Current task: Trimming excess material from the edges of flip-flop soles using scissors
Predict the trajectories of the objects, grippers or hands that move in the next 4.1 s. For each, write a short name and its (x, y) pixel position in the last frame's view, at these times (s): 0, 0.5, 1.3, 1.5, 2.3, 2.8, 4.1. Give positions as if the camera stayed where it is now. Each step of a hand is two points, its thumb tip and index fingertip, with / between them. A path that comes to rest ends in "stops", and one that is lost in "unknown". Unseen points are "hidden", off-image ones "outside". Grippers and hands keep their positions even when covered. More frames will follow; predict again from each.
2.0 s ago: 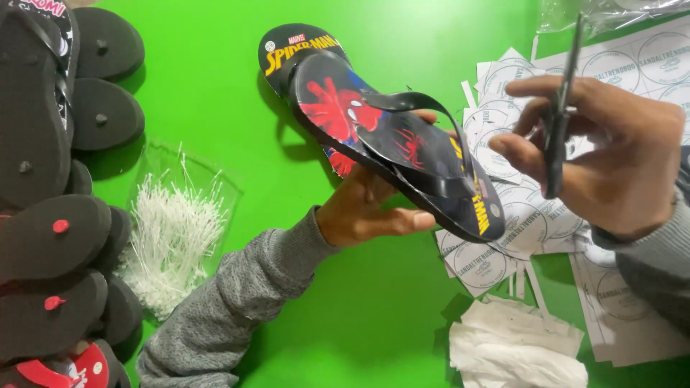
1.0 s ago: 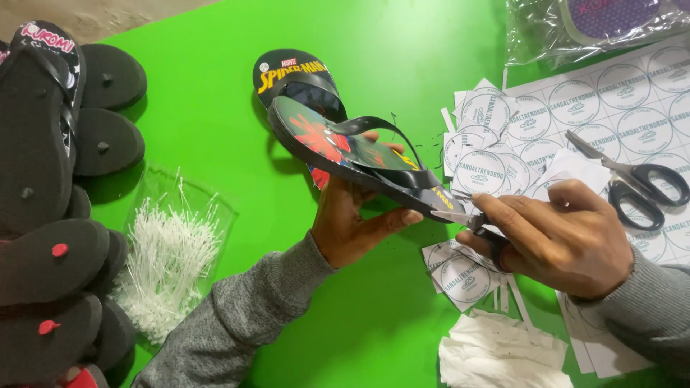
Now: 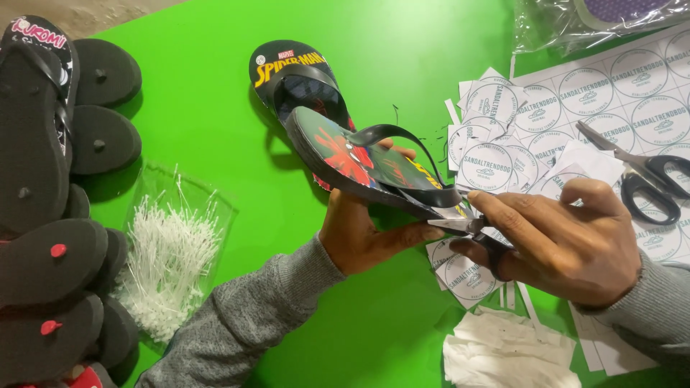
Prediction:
black Spider-Man flip-flop: (375, 169) (378, 172) (385, 177) (387, 182) (353, 174) (350, 160) (370, 162)
left hand: (434, 232)/(432, 183) (439, 236)/(438, 193) (443, 238)/(432, 187) (441, 237)/(435, 188) (408, 228)/(409, 171) (411, 217)/(397, 171) (430, 230)/(388, 141)
right hand: (460, 245)/(478, 192) (456, 234)/(475, 193) (456, 232)/(478, 198) (445, 236)/(480, 202) (451, 237)/(480, 194) (461, 237)/(492, 203) (453, 247)/(487, 204)

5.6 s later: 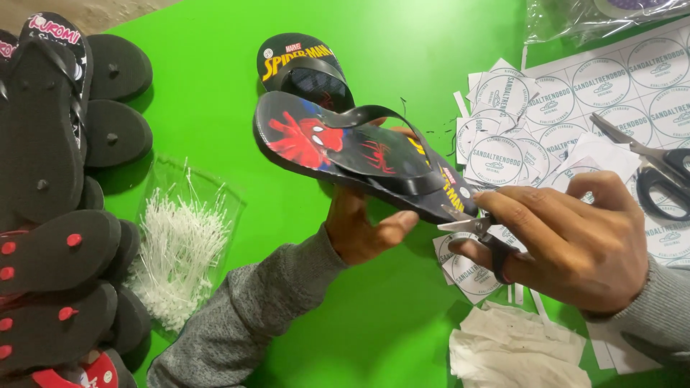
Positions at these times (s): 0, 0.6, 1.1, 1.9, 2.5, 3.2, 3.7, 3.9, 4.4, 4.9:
black Spider-Man flip-flop: (362, 155) (366, 162) (361, 155) (356, 137) (360, 138) (363, 140) (369, 145) (369, 146) (372, 150) (347, 135)
left hand: (410, 209)/(399, 147) (405, 220)/(394, 117) (428, 238)/(416, 155) (429, 221)/(381, 121) (434, 222)/(383, 128) (436, 225)/(388, 130) (439, 233)/(395, 131) (437, 231)/(394, 130) (444, 236)/(422, 155) (405, 207)/(365, 122)
right hand: (459, 245)/(482, 197) (485, 221)/(477, 199) (474, 230)/(484, 196) (464, 236)/(497, 196) (469, 224)/(499, 196) (466, 238)/(500, 204) (467, 241)/(497, 198) (464, 236)/(500, 208) (468, 231)/(495, 203) (464, 236)/(492, 193)

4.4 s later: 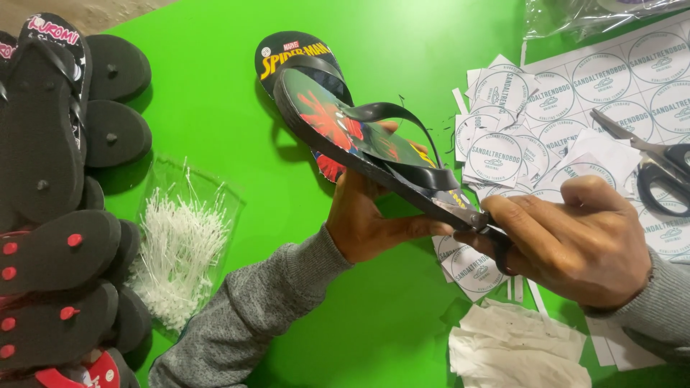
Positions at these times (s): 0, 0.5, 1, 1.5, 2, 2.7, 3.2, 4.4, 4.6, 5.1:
black Spider-Man flip-flop: (370, 149) (345, 134) (346, 133) (350, 133) (352, 130) (347, 140) (346, 134) (353, 134) stops
left hand: (442, 234)/(420, 153) (403, 206)/(362, 121) (399, 197)/(367, 122) (406, 201)/(372, 121) (407, 203)/(377, 122) (373, 212)/(384, 118) (386, 192)/(376, 122) (398, 198)/(377, 124) (379, 196)/(383, 124) (380, 194)/(391, 128)
right hand: (466, 229)/(493, 201) (462, 234)/(490, 191) (467, 222)/(496, 186) (456, 225)/(493, 188) (456, 227)/(497, 192) (478, 223)/(489, 194) (495, 225)/(497, 188) (482, 218)/(491, 191) (454, 224)/(493, 184) (482, 234)/(493, 187)

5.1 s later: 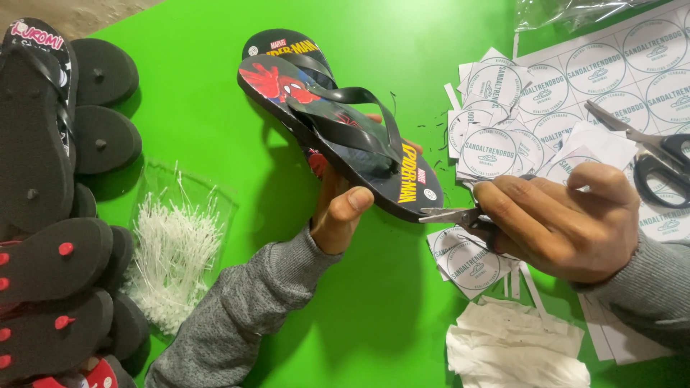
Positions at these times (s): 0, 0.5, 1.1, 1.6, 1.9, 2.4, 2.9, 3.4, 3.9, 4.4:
black Spider-Man flip-flop: (341, 136) (342, 135) (350, 120) (368, 113) (402, 124) (436, 152) (450, 141) (428, 135) (429, 139) (424, 136)
small black-handled scissors: (470, 218) (468, 218) (464, 219) (463, 215) (484, 214) (502, 229) (507, 216) (489, 201) (487, 194) (480, 199)
left hand: (369, 193)/(380, 125) (372, 197)/(379, 124) (340, 194)/(396, 120) (330, 182)/(397, 128) (337, 175)/(342, 196) (390, 196)/(432, 196) (348, 194)/(372, 131) (420, 213)/(378, 154) (412, 212)/(375, 152) (420, 216)/(377, 157)
right hand: (475, 231)/(485, 183) (482, 221)/(482, 190) (467, 212)/(473, 183) (466, 210)/(468, 176) (454, 210)/(470, 172) (489, 223)/(478, 198) (496, 211)/(488, 181) (479, 196)/(468, 164) (467, 178)/(463, 162) (467, 182)/(455, 163)

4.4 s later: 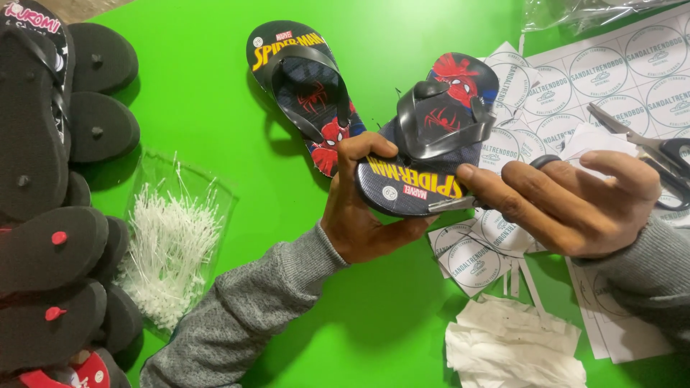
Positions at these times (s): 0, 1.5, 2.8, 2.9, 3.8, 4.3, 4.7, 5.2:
black Spider-Man flip-flop: (431, 134) (429, 127) (433, 123) (431, 123) stops
small black-handled scissors: (485, 198) (478, 199) (480, 198) (476, 196) (473, 196) stops
left hand: (425, 214)/(384, 154) (431, 208)/(388, 160) (441, 207)/(394, 157) (443, 206)/(394, 154) (445, 201)/(394, 152) (449, 200)/(395, 152) stops
right hand: (472, 181)/(461, 162) (459, 189)/(455, 166) (525, 196)/(446, 167) (477, 188)/(441, 164) (510, 191)/(439, 163) (506, 182)/(437, 163) (455, 188)/(433, 167) (451, 189)/(435, 169)

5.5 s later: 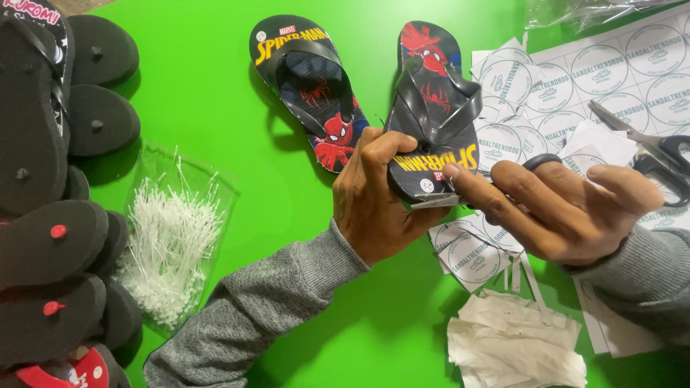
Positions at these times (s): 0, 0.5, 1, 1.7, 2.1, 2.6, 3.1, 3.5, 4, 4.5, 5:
small black-handled scissors: (474, 194) (474, 194) (477, 191) (477, 194) (474, 195) (492, 175) (495, 194) (493, 186) (491, 187) (491, 191) (482, 194)
left hand: (455, 191)/(405, 148) (456, 194)/(405, 149) (454, 195)/(402, 145) (457, 195)/(406, 150) (458, 196)/(406, 151) (434, 196)/(386, 146) (440, 206)/(391, 165) (436, 204)/(386, 158) (445, 203)/(391, 159) (452, 203)/(396, 157) (449, 204)/(397, 156)
right hand: (458, 186)/(450, 166) (456, 190)/(441, 164) (489, 179)/(446, 158) (463, 188)/(440, 164) (454, 189)/(438, 165) (499, 161)/(477, 131) (517, 192)/(455, 168) (524, 177)/(460, 161) (577, 166)/(453, 166) (570, 175)/(443, 167) (493, 180)/(449, 163)

